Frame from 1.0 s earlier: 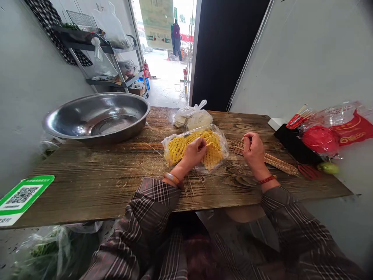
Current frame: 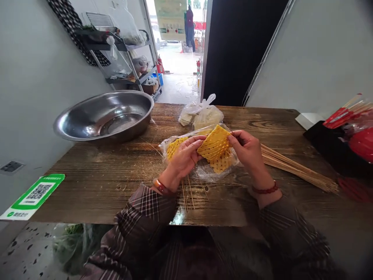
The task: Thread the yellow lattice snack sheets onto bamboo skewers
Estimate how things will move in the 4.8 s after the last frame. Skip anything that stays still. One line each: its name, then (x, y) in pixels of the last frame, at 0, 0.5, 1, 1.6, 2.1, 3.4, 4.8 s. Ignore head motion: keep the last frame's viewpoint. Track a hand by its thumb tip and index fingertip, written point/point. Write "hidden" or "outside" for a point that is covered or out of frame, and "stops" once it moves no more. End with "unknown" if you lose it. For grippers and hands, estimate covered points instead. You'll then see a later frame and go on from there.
yellow lattice snack sheet: (214, 144) (228, 162) (210, 147) (212, 146) (189, 136) stops
bamboo skewer: (230, 132) (234, 137) (240, 137) (236, 143) (230, 139) (210, 143) (210, 143)
left hand: (204, 142)/(205, 139) (219, 159)/(223, 148) (209, 146)/(205, 139) (212, 151)/(216, 144) (190, 136)/(190, 128) (190, 137)/(190, 134) (194, 139)/(193, 133)
right hand: (228, 137)/(226, 139) (232, 143)/(227, 145) (232, 139)/(222, 138) (221, 145)/(225, 127) (230, 146)/(222, 136) (209, 162)/(200, 153) (210, 160)/(201, 152)

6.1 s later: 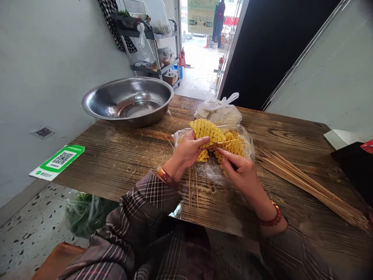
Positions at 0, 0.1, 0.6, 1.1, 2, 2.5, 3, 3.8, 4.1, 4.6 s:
yellow lattice snack sheet: (207, 131) (208, 131) (210, 132) (210, 131) (213, 133) (213, 134) (213, 135) (214, 136) (213, 136) (204, 131)
bamboo skewer: (225, 142) (225, 142) (225, 145) (224, 145) (224, 150) (224, 151) (223, 151) (223, 152) (223, 152) (220, 149)
left hand: (213, 139)/(211, 129) (215, 140)/(213, 129) (219, 144)/(215, 132) (218, 143)/(215, 132) (222, 149)/(217, 137) (222, 145)/(218, 137) (224, 146)/(220, 140) (226, 149)/(221, 142) (221, 142)/(221, 137) (213, 136)/(211, 129)
right hand: (223, 160)/(215, 149) (223, 160)/(215, 149) (224, 159)/(217, 148) (224, 158)/(217, 149) (224, 158)/(218, 155) (224, 158)/(219, 155) (223, 157)/(219, 158) (222, 155)/(222, 159) (223, 155)/(222, 159) (219, 161)/(215, 157)

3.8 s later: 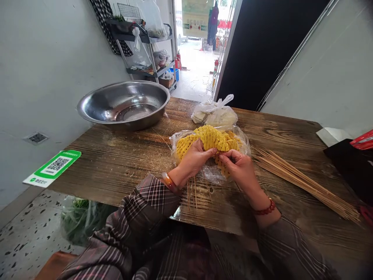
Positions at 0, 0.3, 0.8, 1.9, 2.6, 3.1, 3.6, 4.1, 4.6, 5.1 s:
yellow lattice snack sheet: (211, 138) (210, 137) (200, 132) (205, 135) (208, 138) stops
left hand: (222, 150)/(218, 143) (218, 143)/(217, 138) (210, 137)/(207, 130) (215, 142)/(213, 131) (219, 144)/(217, 138) (218, 143)/(216, 138) (213, 139)/(212, 135) (213, 138)/(213, 135) (214, 139)/(213, 135) (209, 134)/(209, 132)
right hand: (219, 156)/(219, 160) (220, 156)/(219, 160) (217, 161)/(212, 157) (218, 159)/(213, 156) (219, 158)/(214, 158) stops

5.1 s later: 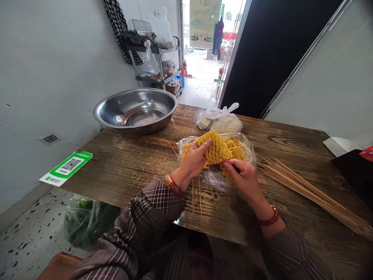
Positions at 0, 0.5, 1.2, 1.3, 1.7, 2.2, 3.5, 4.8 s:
yellow lattice snack sheet: (214, 146) (216, 147) (211, 145) (211, 145) (212, 145) (214, 146) (217, 147) (210, 138)
left hand: (216, 140)/(216, 139) (218, 143)/(218, 140) (212, 139)/(211, 136) (211, 139)/(210, 135) (212, 140)/(212, 136) (214, 141)/(216, 137) (217, 142)/(218, 141) (220, 147)/(217, 143)
right hand: (224, 163)/(221, 167) (224, 164)/(223, 169) (225, 165)/(221, 162) (226, 165)/(221, 162) (227, 163)/(222, 161) (227, 162)/(223, 161) (225, 160)/(224, 166) (220, 162)/(216, 159)

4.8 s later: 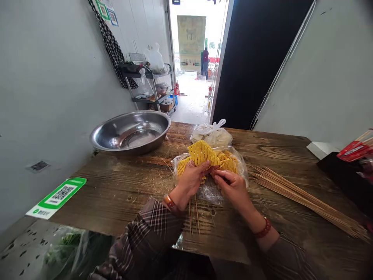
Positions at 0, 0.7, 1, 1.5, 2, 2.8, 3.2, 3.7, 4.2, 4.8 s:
yellow lattice snack sheet: (203, 154) (200, 156) (201, 154) (198, 157) (199, 159) (211, 152) (207, 156) (202, 167) (196, 165) (193, 170)
bamboo skewer: (213, 172) (213, 173) (213, 173) (210, 174) (209, 175) (222, 168) (222, 170) (216, 176) (209, 175) (199, 201)
left hand: (213, 162)/(210, 158) (213, 163)/(210, 161) (208, 159)/(208, 157) (197, 151)/(197, 148) (201, 154)/(199, 151) (201, 151)/(200, 148) (194, 159)/(189, 144) (183, 152)/(185, 154) (183, 150)/(186, 151) (189, 154)/(192, 151)
right hand: (215, 176)/(211, 173) (214, 178)/(211, 177) (214, 177)/(212, 174) (214, 180)/(210, 178) (213, 181)/(210, 179) (224, 173)/(222, 169) (225, 174)/(221, 173) (220, 180)/(217, 181) (211, 178)/(208, 179) (195, 182)/(194, 183)

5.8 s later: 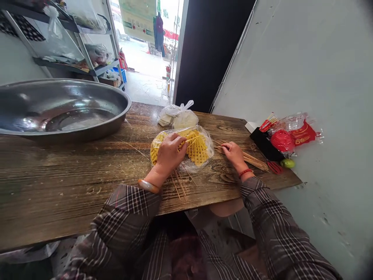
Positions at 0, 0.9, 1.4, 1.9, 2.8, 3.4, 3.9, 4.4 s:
yellow lattice snack sheet: hidden (178, 140) (179, 141) (184, 141) (184, 144) (189, 147) (188, 143) (175, 137)
bamboo skewer: (224, 147) (206, 114) (183, 135) (194, 135) (197, 135) (200, 136) hidden hidden
left hand: (186, 142)/(187, 143) (188, 153)/(188, 150) (188, 157)/(188, 152) (187, 154)/(186, 155) (185, 131)/(179, 132) (185, 136)/(188, 138) (193, 143)/(193, 140) (180, 133)/(176, 130)
right hand: (223, 147)/(221, 146) (211, 114)/(207, 111) (185, 134)/(181, 137) (199, 135)/(195, 136) (200, 140)/(195, 144) (201, 139)/(196, 141) unknown

